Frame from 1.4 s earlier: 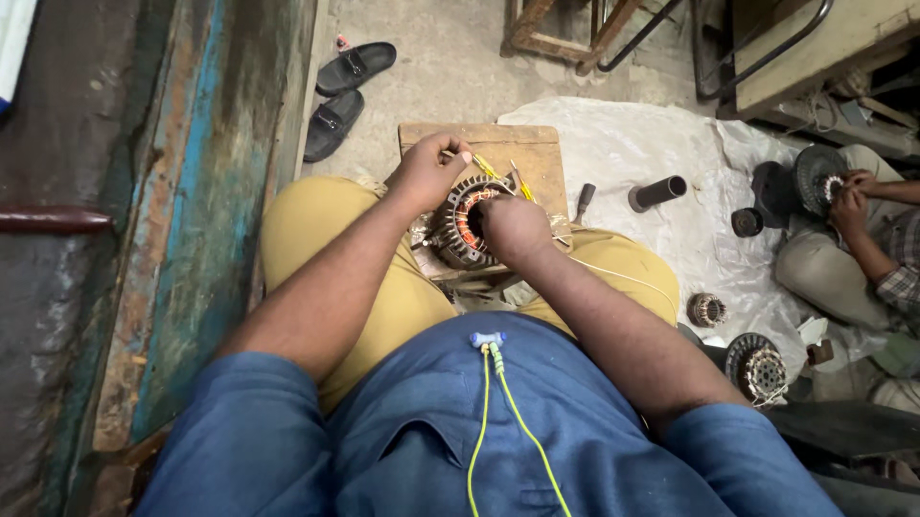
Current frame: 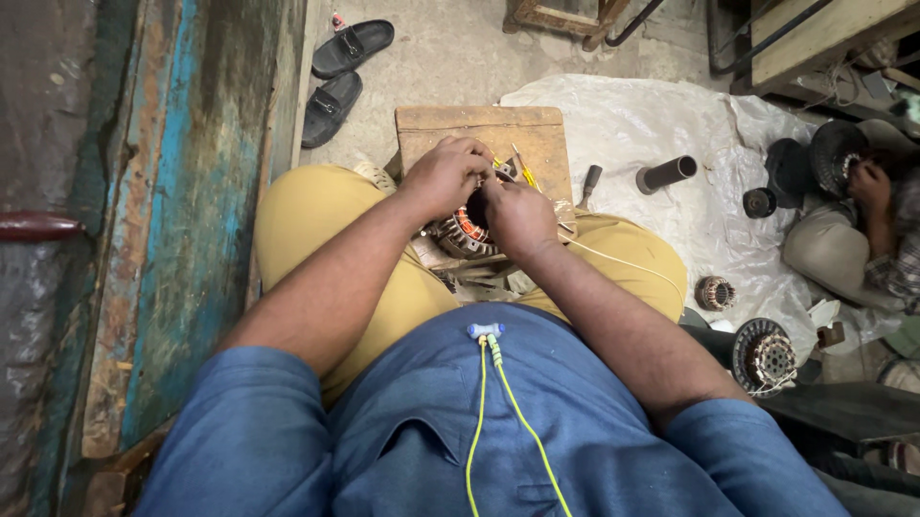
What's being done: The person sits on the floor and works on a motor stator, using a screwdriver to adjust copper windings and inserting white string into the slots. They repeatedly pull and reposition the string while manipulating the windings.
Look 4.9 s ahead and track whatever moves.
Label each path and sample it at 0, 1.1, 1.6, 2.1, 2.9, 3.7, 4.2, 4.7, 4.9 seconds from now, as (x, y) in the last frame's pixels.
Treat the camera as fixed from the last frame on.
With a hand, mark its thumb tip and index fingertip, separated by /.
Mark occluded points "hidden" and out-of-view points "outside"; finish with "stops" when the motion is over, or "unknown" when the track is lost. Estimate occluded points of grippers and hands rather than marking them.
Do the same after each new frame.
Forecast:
large metal scissors: hidden hidden hidden hidden hidden hidden (485, 14) (621, 205) (668, 207)
motor stator with copper windings: (474, 218) (472, 220) (475, 216) (481, 209) (472, 215) (486, 212) (486, 209) (478, 199) (476, 193)
left hand: (474, 176)/(489, 175) (494, 176)/(489, 166) (483, 165)/(475, 158) (481, 155)/(471, 150) outside outside (474, 132)/(485, 162) (539, 243)/(536, 225) (537, 230)/(538, 191)
right hand: (494, 202)/(494, 197) (493, 205)/(493, 203) (493, 204)/(493, 203) (491, 203)/(498, 177) (473, 221)/(467, 202) (481, 223)/(474, 200) (492, 223)/(510, 164) (569, 214)/(552, 198) (645, 207)/(622, 207)

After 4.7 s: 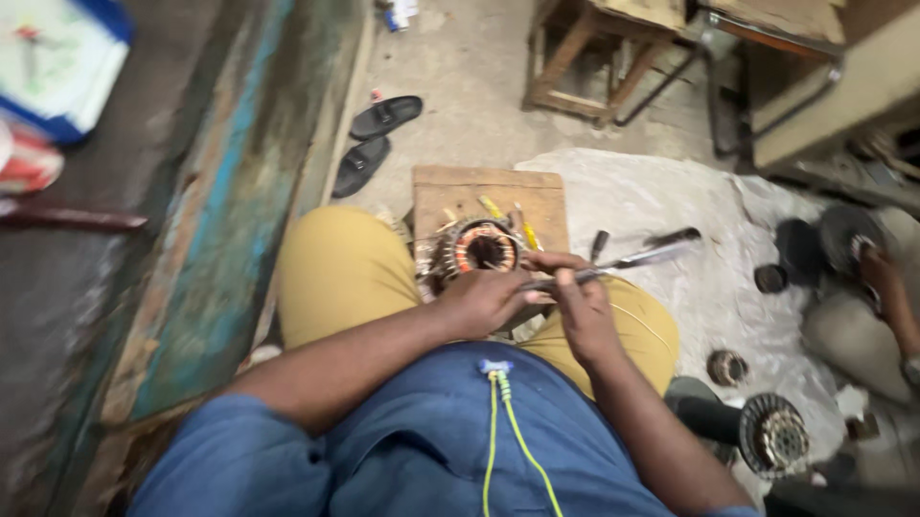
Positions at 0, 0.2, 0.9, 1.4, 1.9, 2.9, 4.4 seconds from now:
large metal scissors: (609, 267) (655, 273) (871, 456) outside hidden hidden hidden
white string: (618, 307) (618, 307) (618, 307) (618, 307) (618, 307) (565, 282) (527, 293)
motor stator with copper windings: (482, 254) (481, 249) (485, 258) (487, 260) (487, 263) (478, 260) (465, 265)
left hand: (534, 296)/(533, 281) (532, 285)/(535, 251) (480, 290)/(478, 257) (476, 258)/(483, 246) (476, 240)/(476, 228) (467, 231)/(458, 226) (477, 239)/(486, 235)
right hand: (562, 272)/(548, 258) (634, 272)/(613, 271) (884, 380)/(877, 376) outside outside (478, 270)/(487, 260) (483, 262)/(482, 263)

